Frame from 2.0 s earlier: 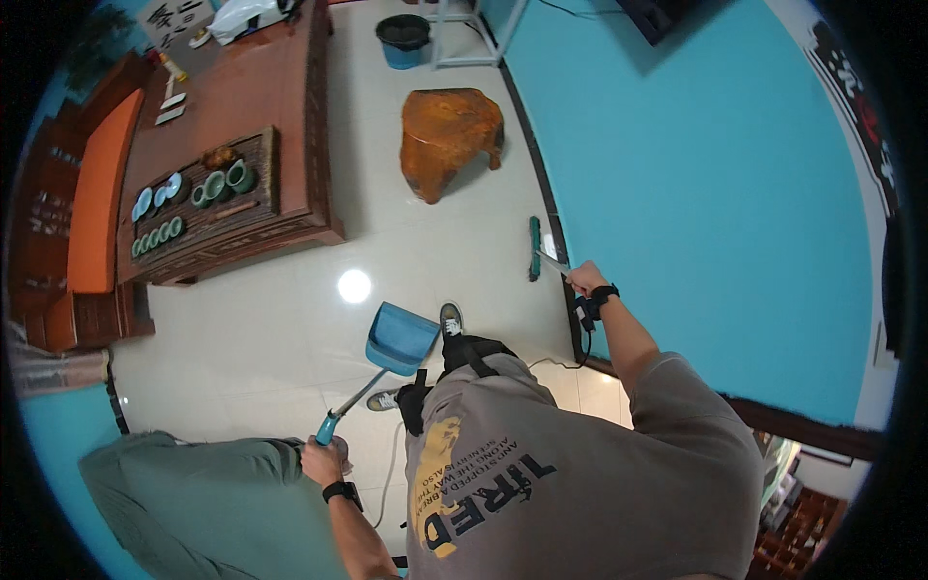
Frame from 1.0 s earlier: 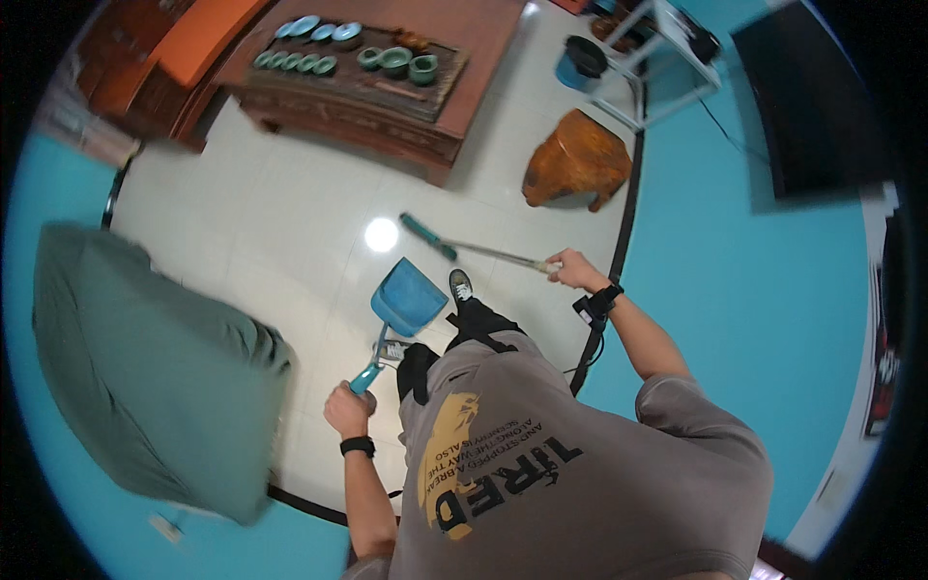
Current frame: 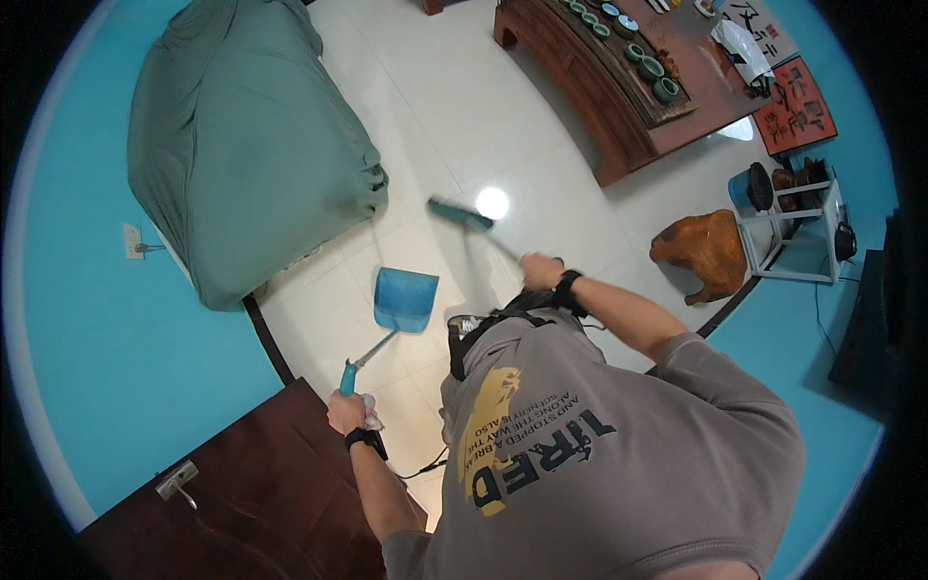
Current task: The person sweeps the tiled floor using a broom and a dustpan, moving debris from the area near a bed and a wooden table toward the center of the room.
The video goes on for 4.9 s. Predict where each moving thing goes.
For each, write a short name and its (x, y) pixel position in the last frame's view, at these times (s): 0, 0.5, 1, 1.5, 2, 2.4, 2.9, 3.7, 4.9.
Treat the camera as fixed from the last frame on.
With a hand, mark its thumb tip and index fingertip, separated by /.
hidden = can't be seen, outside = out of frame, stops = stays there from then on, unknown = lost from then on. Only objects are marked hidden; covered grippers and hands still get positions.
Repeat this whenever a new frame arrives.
teal broom with metal handle: (471, 220) (341, 286) (346, 313) (403, 161) (499, 94) (550, 85) (429, 100) (495, 38) (350, 61)
blue long-handled dustpan: (405, 302) (369, 328) (410, 383) (385, 292) (403, 142) (412, 109) (399, 114) (390, 112) (387, 91)
clear plastic cup with crumpled tissue: (368, 413) (395, 459) (394, 450) (393, 438) (330, 241) (349, 179) (343, 174) (371, 196) (371, 152)
left hand: (351, 395)/(348, 397) (376, 449)/(374, 451) (445, 489)/(450, 491) (371, 429)/(370, 436) (326, 231)/(321, 230) (343, 167)/(338, 168) (343, 161)/(336, 161) (363, 192)/(355, 198) (364, 140)/(352, 154)
right hand: (532, 278)/(530, 272) (424, 269)/(430, 269) (394, 278)/(399, 278) (514, 124)/(519, 124) (623, 118)/(623, 117) (584, 137)/(589, 138) (516, 168)/(521, 161) (513, 60)/(516, 63) (420, 53)/(428, 58)

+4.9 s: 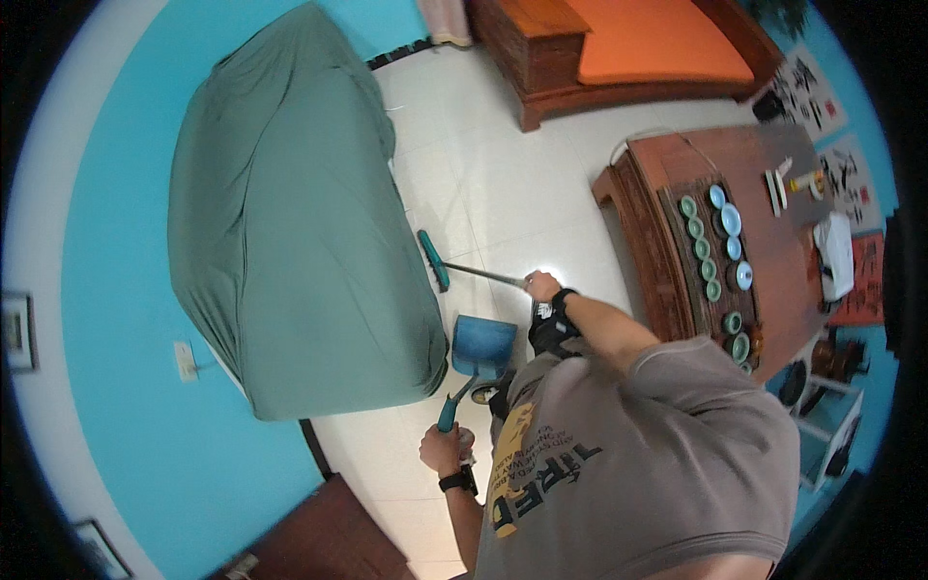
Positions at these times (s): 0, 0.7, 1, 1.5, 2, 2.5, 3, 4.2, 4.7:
teal broom with metal handle: (436, 262) (620, 191) (554, 201) (521, 164) (534, 122) (418, 187) (389, 176) (386, 46) (339, 30)
blue long-handled dustpan: (483, 348) (509, 249) (491, 237) (455, 234) (433, 222) (423, 218) (414, 213) (354, 115) (352, 105)
clear plastic cup with crumpled tissue: (464, 442) (432, 336) (423, 323) (401, 337) (422, 328) (451, 314) (446, 311) (373, 177) (372, 138)
left hand: (457, 425)/(443, 433) (434, 315)/(417, 316) (423, 303)/(407, 303) (402, 313)/(390, 319) (412, 318)/(400, 326) (435, 309)/(428, 319) (432, 304)/(427, 314) (364, 174)/(357, 185) (366, 141)/(359, 146)
right hand: (526, 285)/(531, 286) (675, 249)/(676, 248) (595, 281)/(594, 272) (627, 215)/(632, 208) (582, 146)/(588, 146) (492, 156)/(490, 158) (444, 120)/(452, 116) (445, 16)/(448, 15) (359, 19)/(361, 21)

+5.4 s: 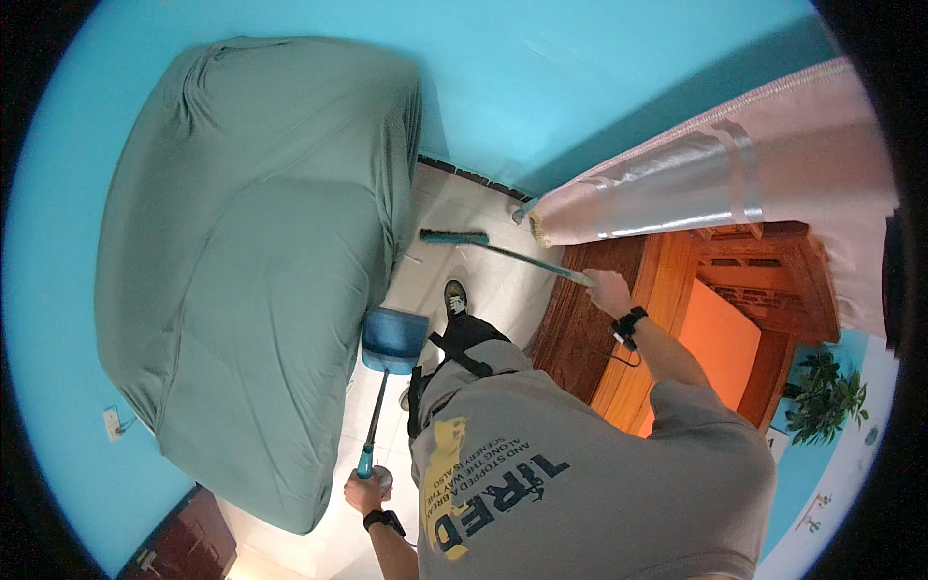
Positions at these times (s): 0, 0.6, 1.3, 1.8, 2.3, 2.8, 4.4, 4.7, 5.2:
teal broom with metal handle: (465, 239) (449, 274) (462, 311) (545, 256) (497, 330) (540, 276) (506, 380) (453, 423) (399, 476)
blue long-handled dustpan: (393, 342) (383, 372) (390, 387) (406, 381) (415, 378) (403, 403) (379, 466) (374, 467) (370, 486)
clear plastic cup with crumpled tissue: (381, 480) (356, 487) (355, 490) (377, 503) (372, 495) (369, 518) (349, 537) (338, 536) (328, 530)
left hand: (374, 472)/(366, 478) (352, 483)/(343, 483) (348, 480)/(338, 478) (367, 497)/(358, 499) (365, 487)/(354, 489) (361, 511)/(350, 511) (342, 530)/(331, 528) (336, 525)/(322, 520) (328, 520)/(317, 511)
right hand: (590, 292)/(585, 275) (526, 356)/(528, 350) (579, 376)/(576, 358) (575, 355)/(580, 348) (582, 411)/(584, 399) (579, 354)/(582, 343) (512, 441)/(520, 431) (471, 491)/(479, 483) (446, 532)/(454, 523)

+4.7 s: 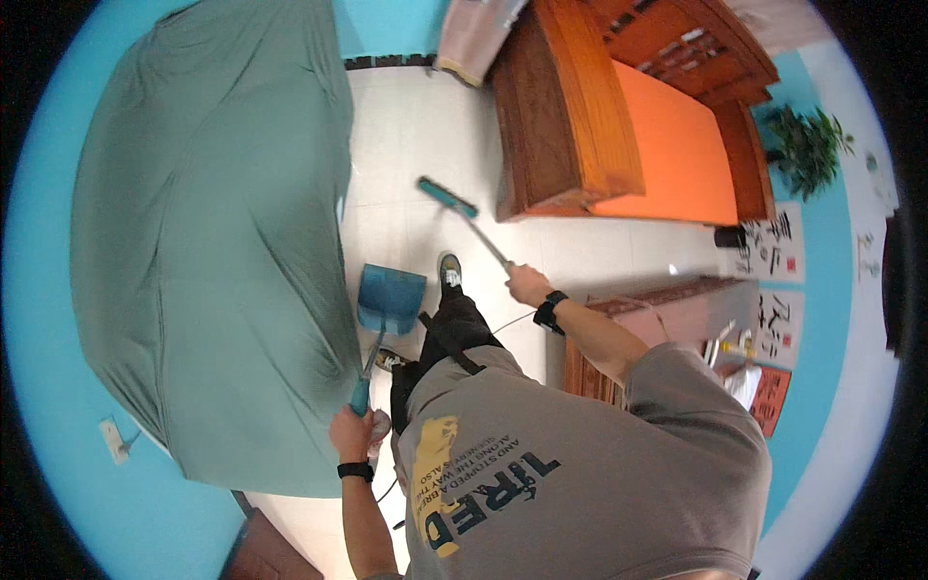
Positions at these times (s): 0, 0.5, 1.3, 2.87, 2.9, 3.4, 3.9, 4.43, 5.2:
teal broom with metal handle: (454, 202) (421, 291) (586, 271) (500, 466) (501, 467) (578, 438) (573, 375) (550, 409) (563, 478)
blue long-handled dustpan: (390, 300) (392, 319) (469, 285) (561, 302) (561, 303) (552, 342) (547, 327) (548, 329) (557, 351)
clear plastic cup with crumpled tissue: (378, 429) (361, 422) (388, 371) (488, 257) (488, 259) (498, 273) (474, 261) (475, 267) (492, 296)
left hand: (370, 410)/(352, 413) (357, 403)/(339, 395) (393, 348)/(377, 330) (508, 246)/(509, 237) (510, 249)/(511, 240) (516, 270)/(519, 261) (494, 264)/(500, 252) (490, 267)/(495, 256) (509, 289)/(512, 280)
right hand: (510, 283)/(515, 275) (508, 357)/(512, 346) (617, 353)/(619, 360) (440, 482)/(430, 486) (444, 482)/(433, 485) (520, 451)/(518, 451) (481, 429)/(480, 429) (450, 469)/(451, 474) (524, 466)/(518, 468)

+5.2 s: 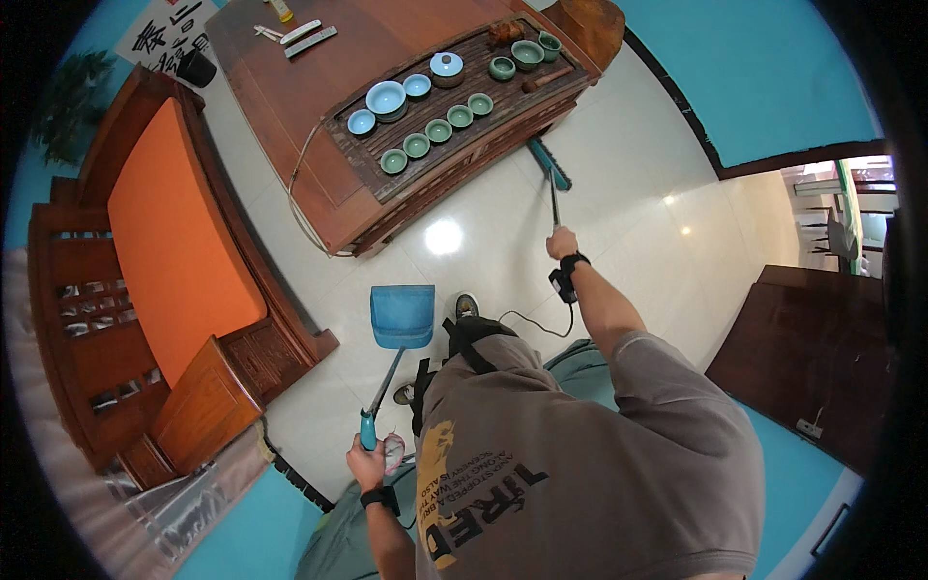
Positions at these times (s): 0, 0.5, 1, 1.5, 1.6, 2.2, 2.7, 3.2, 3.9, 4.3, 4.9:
teal broom with metal handle: (551, 168) (462, 212) (374, 330) (245, 295) (236, 264) (256, 263) (271, 339) (237, 273) (257, 316) (234, 193) (221, 243)
blue long-handled dustpan: (402, 316) (395, 329) (362, 363) (304, 385) (302, 377) (286, 362) (281, 367) (283, 367) (280, 350) (253, 299) (221, 277)
clear plastic cup with crumpled tissue: (393, 452) (389, 453) (392, 451) (365, 449) (360, 442) (361, 408) (359, 408) (360, 409) (341, 412) (299, 365) (247, 332)
left hand: (378, 441)/(371, 443) (376, 441)/(369, 442) (381, 442)/(370, 441) (352, 439)/(345, 438) (348, 434)/(341, 437) (350, 401)/(343, 407) (347, 400)/(342, 404) (350, 402)/(345, 407) (326, 401)/(320, 404) (284, 353)/(279, 355) (237, 317)/(235, 316)
right hand: (553, 238)/(559, 238) (537, 317)/(543, 310) (508, 368)/(512, 356) (325, 282)/(331, 267) (300, 252)/(308, 239) (294, 234)/(299, 231) (309, 285)/(318, 273) (287, 250)/(291, 237) (308, 257)/(315, 248) (285, 203)/(300, 199) (265, 239)/(286, 241)

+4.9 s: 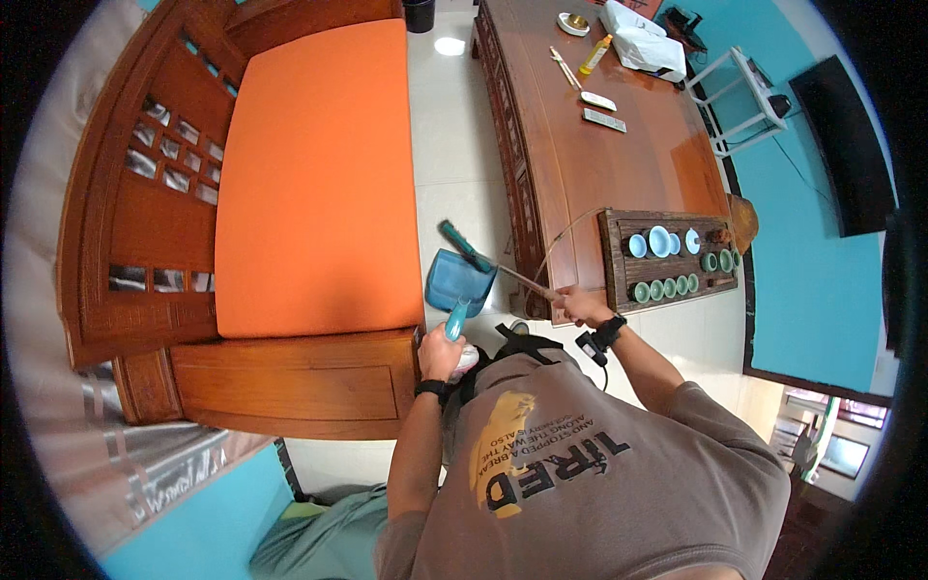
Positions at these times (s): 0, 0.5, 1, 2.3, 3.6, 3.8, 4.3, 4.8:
teal broom with metal handle: (470, 249) (447, 154) (437, 211) (485, 146) (470, 77) (466, 63) (422, 86) (432, 74)
blue long-handled dustpan: (458, 286) (430, 251) (436, 228) (464, 183) (427, 136) stops
clear plastic cup with crumpled tissue: (465, 360) (451, 333) (452, 318) (434, 271) (418, 203) (411, 213) (423, 214) (411, 209)
left hand: (461, 339)/(452, 334) (443, 315)/(434, 313) (442, 303)/(430, 303) (429, 256)/(418, 258) (415, 188)/(405, 194) (408, 198)/(396, 204) (418, 204)/(408, 208) (403, 197)/(396, 200)
right hand: (551, 296)/(554, 304) (504, 197)/(511, 207) (519, 237)/(514, 234) (548, 192)/(548, 200) (516, 94)/(523, 97) (485, 79)/(489, 80) (483, 104)/(480, 105) (504, 73)/(513, 82)

